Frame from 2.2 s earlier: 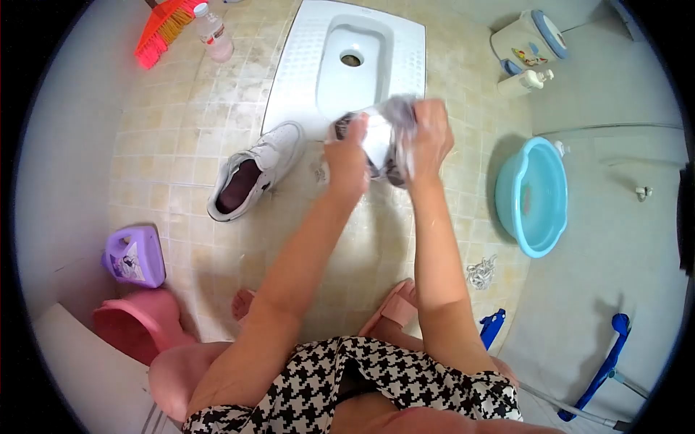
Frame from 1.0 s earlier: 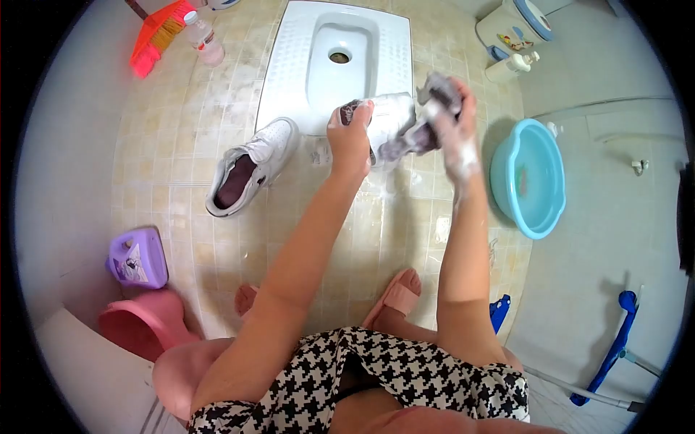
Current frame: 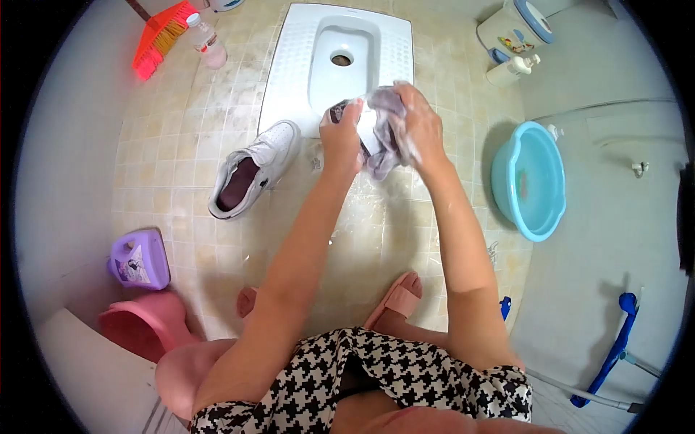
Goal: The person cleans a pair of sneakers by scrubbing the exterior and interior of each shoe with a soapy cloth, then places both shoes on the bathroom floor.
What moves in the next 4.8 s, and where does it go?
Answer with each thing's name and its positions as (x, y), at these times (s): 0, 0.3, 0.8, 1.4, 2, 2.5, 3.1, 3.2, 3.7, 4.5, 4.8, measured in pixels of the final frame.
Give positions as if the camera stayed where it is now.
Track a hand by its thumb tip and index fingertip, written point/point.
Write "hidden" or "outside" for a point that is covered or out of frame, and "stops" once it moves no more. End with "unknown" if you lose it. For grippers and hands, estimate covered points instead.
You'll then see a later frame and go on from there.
white sneaker: (367, 127) (377, 120) (380, 130) (381, 121) (376, 118) (371, 121) (368, 127) (359, 128) (358, 122) (343, 117) (344, 129)
soapy grey-purple cloth: (389, 128) (400, 108) (419, 119) (405, 151) (404, 143) (398, 136) (380, 97) (372, 101) (376, 116) (378, 139) (379, 154)
left hand: (353, 102)/(353, 101) (367, 102)/(364, 101) (364, 110)/(359, 110) (360, 109)/(356, 108) (353, 108)/(353, 108) (350, 107)/(347, 108) (346, 104)/(347, 103) (338, 102)/(340, 101) (342, 100)/(341, 100) (311, 100)/(322, 96) (309, 105)/(321, 104)
right hand: (387, 111)/(394, 91) (380, 76)/(390, 70) (418, 89)/(425, 79) (403, 143)/(417, 137) (402, 131)/(416, 124) (396, 118)/(404, 106) (365, 67)/(370, 67) (364, 73)/(368, 69) (374, 93)/(380, 89) (369, 130)/(382, 121) (376, 134)/(385, 131)

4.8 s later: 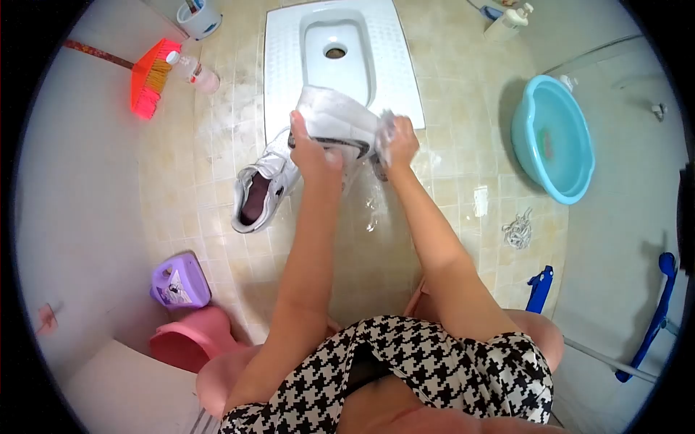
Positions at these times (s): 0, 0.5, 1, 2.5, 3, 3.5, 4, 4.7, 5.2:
white sneaker: (338, 126) (351, 132) (340, 143) (327, 155) (332, 162) (353, 149) (360, 159) (343, 165) (349, 144)
soapy grey-purple cloth: (383, 141) (399, 144) (399, 156) (353, 146) (361, 146) (341, 182) (329, 200) (376, 166) (369, 157)
left hand: (294, 112)/(310, 107) (299, 120)/(308, 114) (281, 139)/(293, 130) (285, 148)/(305, 137) (285, 151)/(304, 140) (302, 137)/(312, 137) (316, 133)/(318, 137) (303, 131)/(309, 137) (325, 119)/(340, 131)
right hand: (376, 122)/(384, 117) (403, 123)/(407, 118) (403, 138)/(412, 136) (363, 142)/(375, 129) (369, 144)/(374, 130) (349, 173)/(356, 151) (330, 198)/(337, 179) (362, 169)/(372, 153) (367, 151)/(374, 128)

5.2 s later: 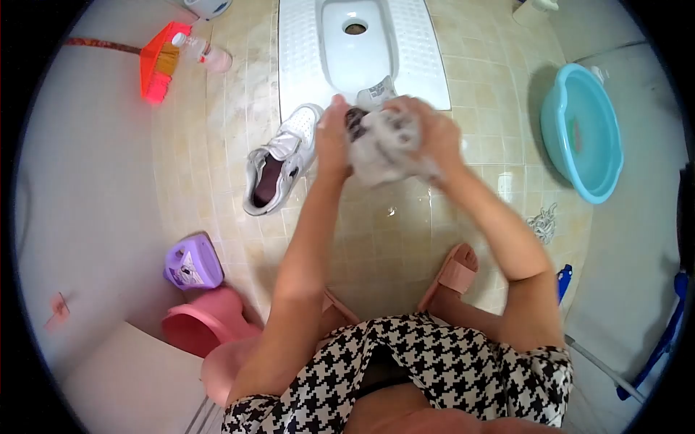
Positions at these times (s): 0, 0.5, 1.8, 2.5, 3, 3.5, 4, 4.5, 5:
white sneaker: (367, 125) (437, 146) (450, 138) (441, 105) (442, 123) (427, 117) (417, 106) (411, 105) (410, 107)
soapy grey-purple cloth: (389, 141) (487, 151) (419, 97) (453, 146) (435, 58) (466, 130) (472, 108) (465, 122) (464, 143)
left hand: (340, 98)/(357, 110) (464, 129)/(477, 133) (407, 84)/(428, 77) (393, 88)/(414, 83) (401, 91)/(416, 84) (383, 100)/(394, 95) (429, 114)/(420, 91) (435, 123)/(431, 106) (450, 128)/(444, 113)
right hand: (387, 134)/(395, 108) (487, 134)/(490, 112) (422, 83)/(419, 76) (456, 141)/(441, 124) (420, 50)/(428, 35) (460, 116)/(468, 90) (465, 96)/(467, 67) (469, 113)/(457, 89) (471, 130)/(463, 115)

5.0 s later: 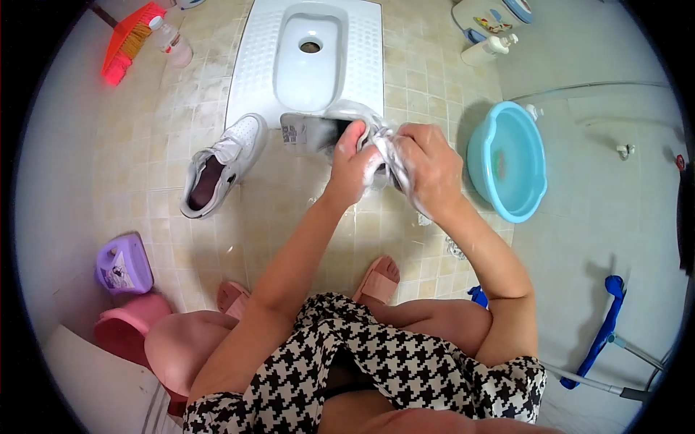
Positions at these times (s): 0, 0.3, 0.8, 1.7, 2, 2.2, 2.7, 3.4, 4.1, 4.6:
white sneaker: (350, 128) (349, 126) (377, 118) (370, 130) (366, 138) stops
white sneaker: (223, 166) (223, 166) (223, 166) (223, 166) (223, 166) (223, 166) (221, 167) (244, 168) (253, 166) (256, 152)
soapy grey-purple cloth: (396, 161) (402, 161) (469, 132) (431, 189) (405, 184) (399, 185) (405, 184) stops
left hand: (384, 148)/(382, 135) (387, 156)/(385, 143) (396, 156)/(397, 128) (361, 180)/(363, 177) (235, 151)/(245, 135) (186, 170)/(176, 146) (215, 127)/(209, 137) (211, 128)/(201, 141) (213, 125)/(213, 136) (220, 109)/(216, 120)
right hand: (403, 151)/(398, 138) (409, 141)/(405, 133) (456, 112)/(464, 101) (424, 180)/(427, 173) (407, 187)/(408, 171) (394, 197)/(401, 193) (220, 199)/(223, 183) (255, 180)/(246, 162) (261, 158)/(256, 143) (265, 149)/(262, 131)

